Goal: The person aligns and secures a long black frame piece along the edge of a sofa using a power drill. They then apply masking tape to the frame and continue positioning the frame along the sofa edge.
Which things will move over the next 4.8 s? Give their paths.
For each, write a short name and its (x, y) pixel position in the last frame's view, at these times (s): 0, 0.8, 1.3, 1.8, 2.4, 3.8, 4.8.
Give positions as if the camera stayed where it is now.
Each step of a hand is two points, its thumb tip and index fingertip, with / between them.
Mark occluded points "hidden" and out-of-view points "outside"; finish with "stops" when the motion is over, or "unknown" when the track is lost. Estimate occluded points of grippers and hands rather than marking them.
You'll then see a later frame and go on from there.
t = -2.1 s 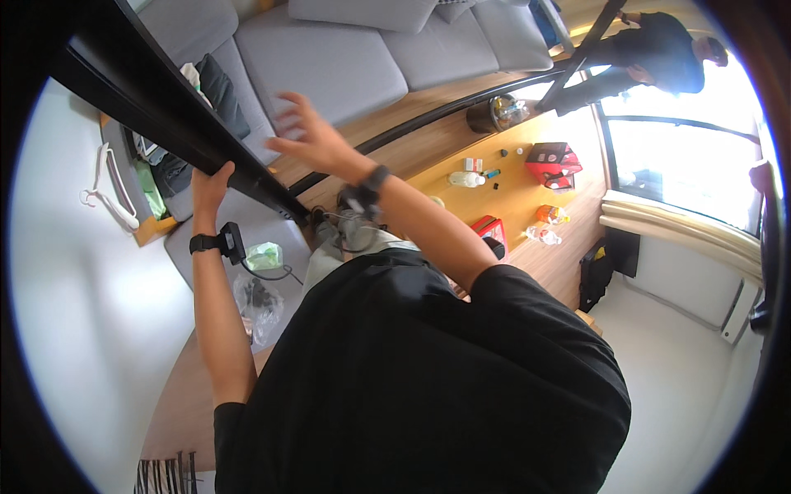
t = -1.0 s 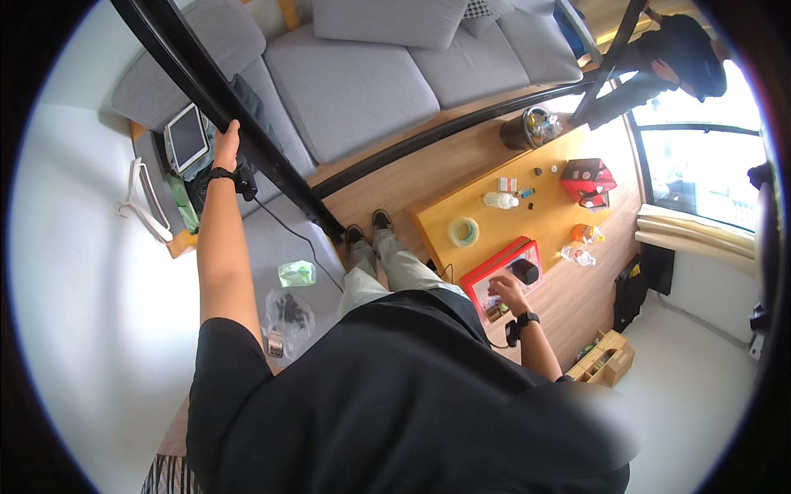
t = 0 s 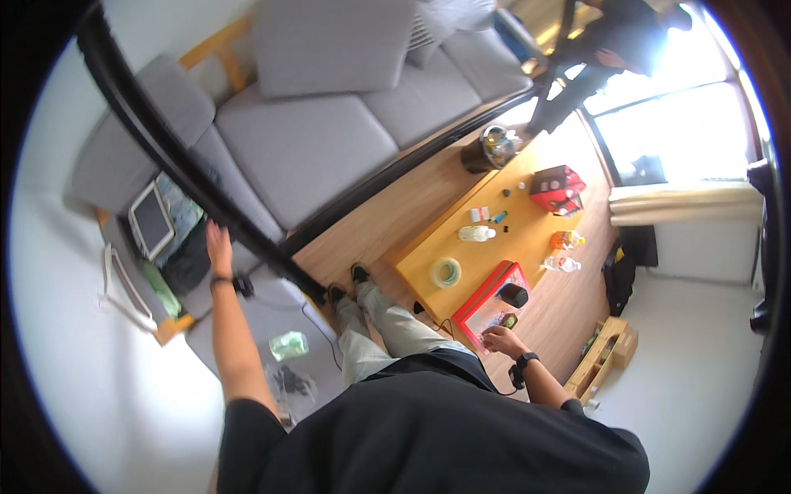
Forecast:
left hand: (220, 226)/(217, 219) (265, 335)/(271, 332) (294, 341)/(291, 337) (276, 319)/(278, 318) (281, 332)/(287, 333) (285, 341)/(289, 340) (282, 341)/(286, 341)
right hand: (485, 335)/(481, 337) (451, 284)/(453, 283) (456, 290)/(453, 292) (459, 289)/(457, 292) (460, 288)/(459, 292) (462, 298)/(460, 299) (463, 311)/(461, 314)

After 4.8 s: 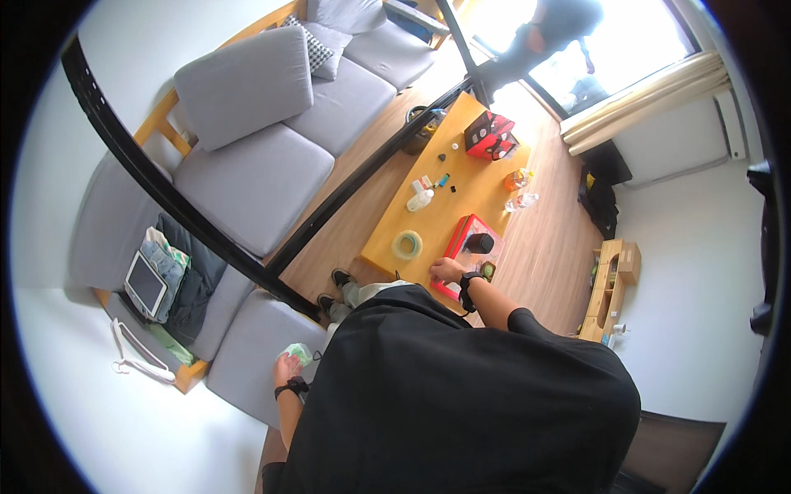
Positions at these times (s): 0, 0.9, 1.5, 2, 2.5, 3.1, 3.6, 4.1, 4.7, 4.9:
left hand: (283, 352)/(288, 352) (287, 355)/(291, 354) (295, 359)/(299, 360) (264, 268)/(253, 262) (315, 343)/(316, 347) (350, 307)/(333, 294) (361, 280)/(360, 287) (346, 280)/(343, 282) (349, 284)/(345, 286) (361, 276)/(356, 279)
right hand: (430, 270)/(430, 274) (425, 262)/(426, 266) (440, 260)/(440, 265) (477, 307)/(474, 308) (483, 357)/(479, 359) (489, 374)/(485, 374) (470, 403)/(464, 402) (488, 383)/(483, 383) (469, 399)/(465, 400) (459, 408)/(454, 408)

